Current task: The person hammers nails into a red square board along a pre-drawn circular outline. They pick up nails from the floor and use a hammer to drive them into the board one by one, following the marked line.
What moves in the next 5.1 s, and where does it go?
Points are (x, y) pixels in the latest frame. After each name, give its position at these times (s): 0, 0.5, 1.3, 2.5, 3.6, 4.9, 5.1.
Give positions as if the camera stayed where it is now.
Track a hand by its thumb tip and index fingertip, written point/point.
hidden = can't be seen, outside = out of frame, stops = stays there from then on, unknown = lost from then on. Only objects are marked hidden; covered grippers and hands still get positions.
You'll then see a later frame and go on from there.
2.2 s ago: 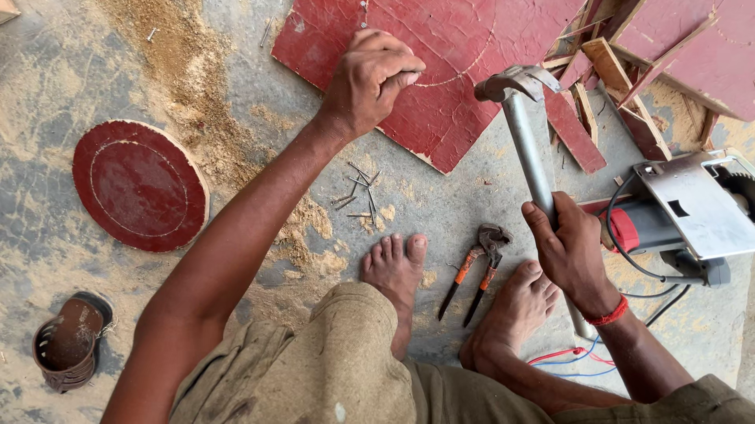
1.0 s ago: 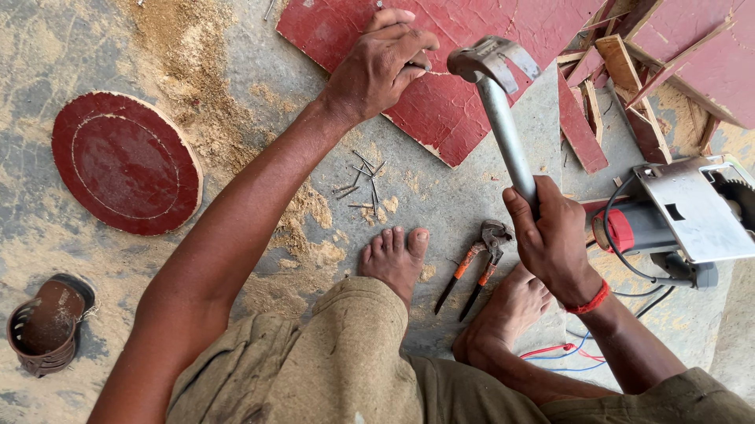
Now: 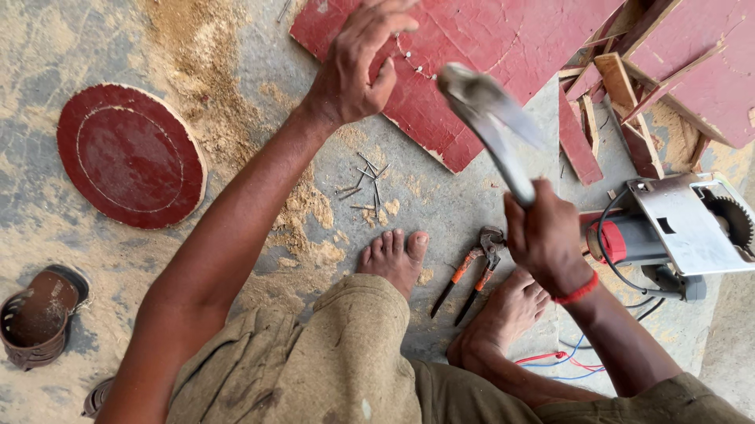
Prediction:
claw hammer with metal handle: (514, 174) (549, 188) (543, 190) (540, 185) (541, 169) (546, 173) (563, 191)
small steel nail: hidden hidden (438, 128) (482, 67) (470, 68) (489, 76) (489, 76)
left hand: (385, 56)/(411, 26) (389, 178)/(379, 173) (419, 138)/(415, 140) (458, 73)/(461, 68) (461, 76)/(463, 60) (405, 109)/(397, 109) (381, 133)/(390, 138)
right hand: (508, 197)/(524, 192) (537, 209)/(551, 225) (532, 209)/(547, 226) (527, 202)/(540, 217) (530, 198)/(542, 207) (535, 201)/(553, 213) (547, 210)/(562, 231)

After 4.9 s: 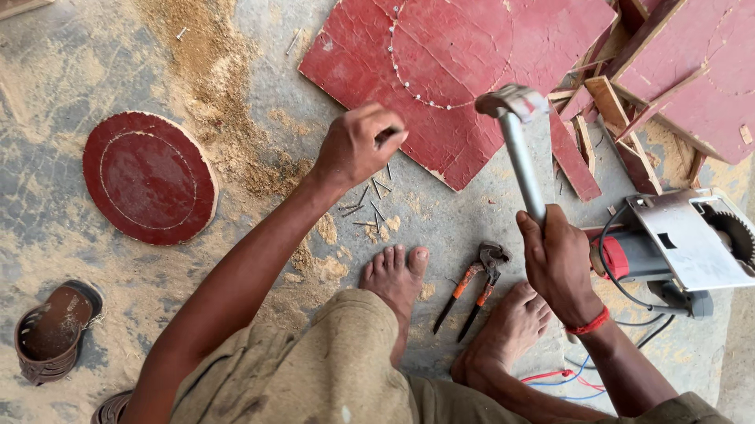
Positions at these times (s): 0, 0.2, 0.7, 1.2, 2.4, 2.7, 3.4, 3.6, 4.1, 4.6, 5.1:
claw hammer with metal handle: (531, 192) (549, 208) (540, 216) (542, 216) (537, 202) (543, 192) (574, 190) (577, 199) (541, 219) (532, 220) (536, 228)
red square board with nailed circle: (454, 59) (454, 59) (454, 59) (454, 59) (454, 59) (454, 59) (454, 59) (458, 53) (475, 59) stops
small steel nail: hidden hidden (426, 159) (474, 154) (515, 90) (496, 96) (451, 110) stops
left hand: (399, 135)/(392, 135) (378, 156)/(386, 161) (390, 162)/(391, 167) (426, 143)/(429, 149) (469, 98)/(472, 87) (471, 102)/(478, 72) (451, 116)/(415, 53) (448, 110)/(427, 78) (400, 115)/(387, 104) (379, 191)/(379, 194) (450, 100)/(451, 95)
right hand: (522, 218)/(540, 230) (534, 227)/(551, 247) (530, 228)/(540, 248) (532, 229)/(544, 250) (525, 221)/(543, 238) (532, 218)/(546, 221) (560, 213)/(578, 230) (559, 219)/(577, 243) (529, 233)/(547, 246) (522, 239)/(536, 254) (525, 240)/(537, 262)

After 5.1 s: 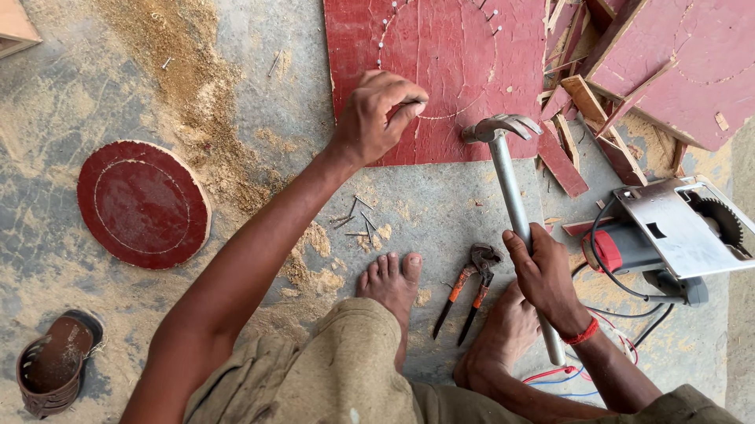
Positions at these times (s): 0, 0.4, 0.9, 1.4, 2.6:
claw hammer with metal handle: (518, 221) (517, 220) (512, 215) (486, 196) (516, 194)
left hand: (421, 103)/(421, 99) (420, 110)/(421, 107) (418, 110)/(420, 97) (419, 111)/(417, 89) (305, 299)/(305, 292)
right hand: (507, 235)/(522, 255) (505, 232)/(521, 250) (501, 228)/(515, 244) (476, 212)/(496, 220) (508, 208)/(518, 228)

